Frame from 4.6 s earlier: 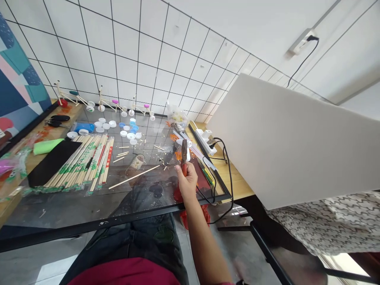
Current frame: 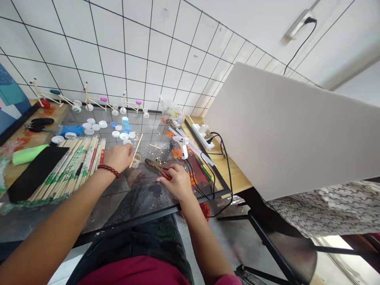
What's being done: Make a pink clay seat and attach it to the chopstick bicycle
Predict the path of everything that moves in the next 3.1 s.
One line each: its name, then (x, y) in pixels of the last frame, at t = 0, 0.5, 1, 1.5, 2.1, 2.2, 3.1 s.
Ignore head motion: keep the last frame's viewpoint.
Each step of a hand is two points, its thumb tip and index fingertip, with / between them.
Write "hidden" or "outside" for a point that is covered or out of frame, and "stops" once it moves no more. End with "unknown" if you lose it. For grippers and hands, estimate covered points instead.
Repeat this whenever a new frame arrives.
red-handled pliers: (159, 168) (165, 161) (171, 163) stops
long wooden chopstick: (136, 150) (135, 151) (136, 148) (105, 153) hidden hidden hidden
left hand: (132, 151)/(129, 151) (118, 158)/(114, 158) (118, 158)/(116, 159) (65, 134)/(65, 129) (120, 161)/(118, 163) (118, 160)/(118, 163) (114, 152)/(118, 152)
right hand: (158, 178)/(167, 177) (166, 165)/(172, 166) (131, 158)/(141, 159) (103, 170)/(110, 175) (130, 162)/(133, 164) (130, 162)/(133, 164) (128, 165)/(130, 164)

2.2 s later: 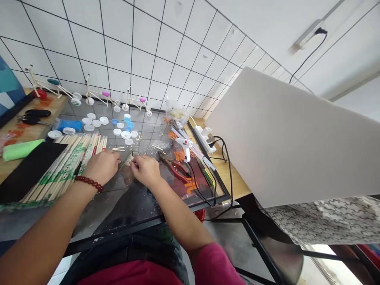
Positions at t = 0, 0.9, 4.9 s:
left hand: (118, 160)/(118, 163) (115, 153)/(119, 151) (63, 119)/(62, 111)

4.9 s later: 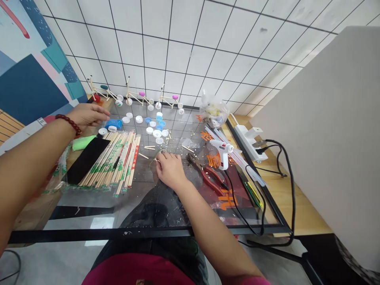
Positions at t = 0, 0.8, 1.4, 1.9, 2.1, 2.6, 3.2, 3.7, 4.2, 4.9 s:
translucent white bottle cap: hidden hidden (146, 130) (149, 136) (151, 139) (155, 147) (151, 159) hidden hidden hidden
translucent white bottle cap: hidden hidden (153, 125) (159, 116) (160, 122) (162, 143) (158, 155) (156, 158) hidden hidden
white bottle cap: hidden (166, 132) (166, 132) (166, 132) (166, 131) (169, 138) (164, 153) (167, 153) (151, 124) hidden
left hand: (108, 118)/(107, 111) (159, 139)/(156, 138) (157, 127)/(157, 125) (167, 120)/(165, 118) (168, 137)/(167, 130) (169, 140)/(172, 140) (159, 150)/(165, 147) (162, 157)/(162, 152) stops
right hand: (159, 162)/(158, 162) (158, 162)/(158, 161) (158, 162)/(158, 160) (158, 161)/(158, 160) (158, 161)/(158, 160) (158, 162)/(158, 159) (168, 157)/(168, 146) (167, 159)/(169, 152) (152, 129)/(152, 126) (160, 135)/(162, 137)

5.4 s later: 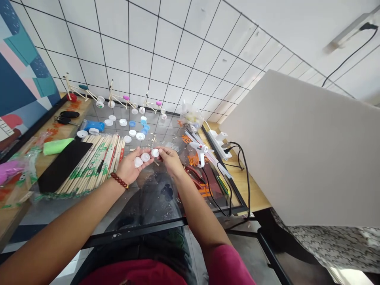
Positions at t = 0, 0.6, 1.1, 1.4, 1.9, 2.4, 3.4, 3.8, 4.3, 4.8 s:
white bottle cap: (155, 153) (152, 153) (139, 136) hidden hidden hidden hidden hidden hidden hidden
white bottle cap with hole: (123, 122) (123, 122) (123, 122) (122, 122) (130, 117) (152, 141) (140, 134) hidden hidden hidden
left hand: (140, 147)/(149, 150) (142, 148)/(149, 150) (149, 155)/(150, 153) (150, 154)/(150, 153) (149, 152)/(150, 151) (145, 152)/(149, 148) (148, 156)/(148, 153) stops
right hand: (156, 149)/(153, 151) (154, 150)/(155, 151) (143, 137)/(141, 137) (129, 124)/(123, 124) (131, 118)/(129, 121) (152, 141)/(153, 142) (144, 134)/(142, 136) (123, 125)/(126, 126) (131, 120)/(133, 121) (123, 127)/(122, 124)

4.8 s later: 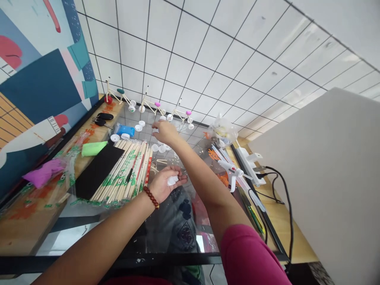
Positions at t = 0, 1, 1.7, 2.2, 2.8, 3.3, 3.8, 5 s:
wide white bottle cap: (115, 138) (114, 127) hidden hidden hidden hidden hidden hidden
white bottle cap: (125, 136) (125, 136) (125, 136) (127, 133) (193, 164) (194, 179) (191, 181) (186, 176)
left hand: (178, 173)/(178, 169) (178, 168)/(177, 167) (178, 169)/(178, 167) (178, 168)/(178, 167) (176, 171)/(179, 166) (178, 171)/(183, 163) (179, 175)/(183, 165) (189, 176)/(185, 171)
right hand: (152, 134)/(151, 131) (120, 129)/(117, 130) (138, 133)/(130, 135) (134, 134)/(129, 138) (194, 158)/(190, 164) (193, 171)/(189, 177) (189, 176)/(185, 180) (190, 171)/(188, 177)

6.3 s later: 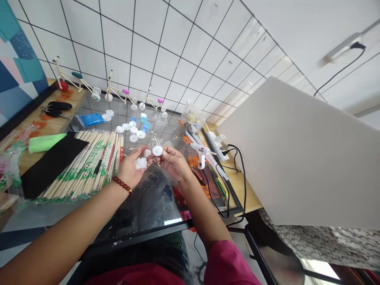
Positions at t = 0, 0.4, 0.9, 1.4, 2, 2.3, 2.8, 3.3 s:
translucent white bottle cap: (140, 164) (138, 165) (153, 168) (151, 170) (144, 164) (144, 165) (149, 168) (143, 169)
white bottle cap: (157, 150) (155, 155) (155, 156) (158, 156) (155, 158) (154, 158) (154, 156) (156, 156)
left hand: (141, 149)/(146, 147) (144, 151)/(148, 146) (157, 158)/(155, 152) (156, 157)/(156, 152) (155, 160)/(158, 157) (154, 162)/(157, 159) (148, 157)/(153, 153) (156, 159)/(158, 153)
right hand: (161, 152)/(160, 153) (160, 156)/(158, 157) (159, 156)/(158, 158) (162, 153)/(160, 157) (154, 162)/(156, 161) (154, 162)/(155, 161) (157, 158)/(155, 160) (155, 161)/(158, 158)

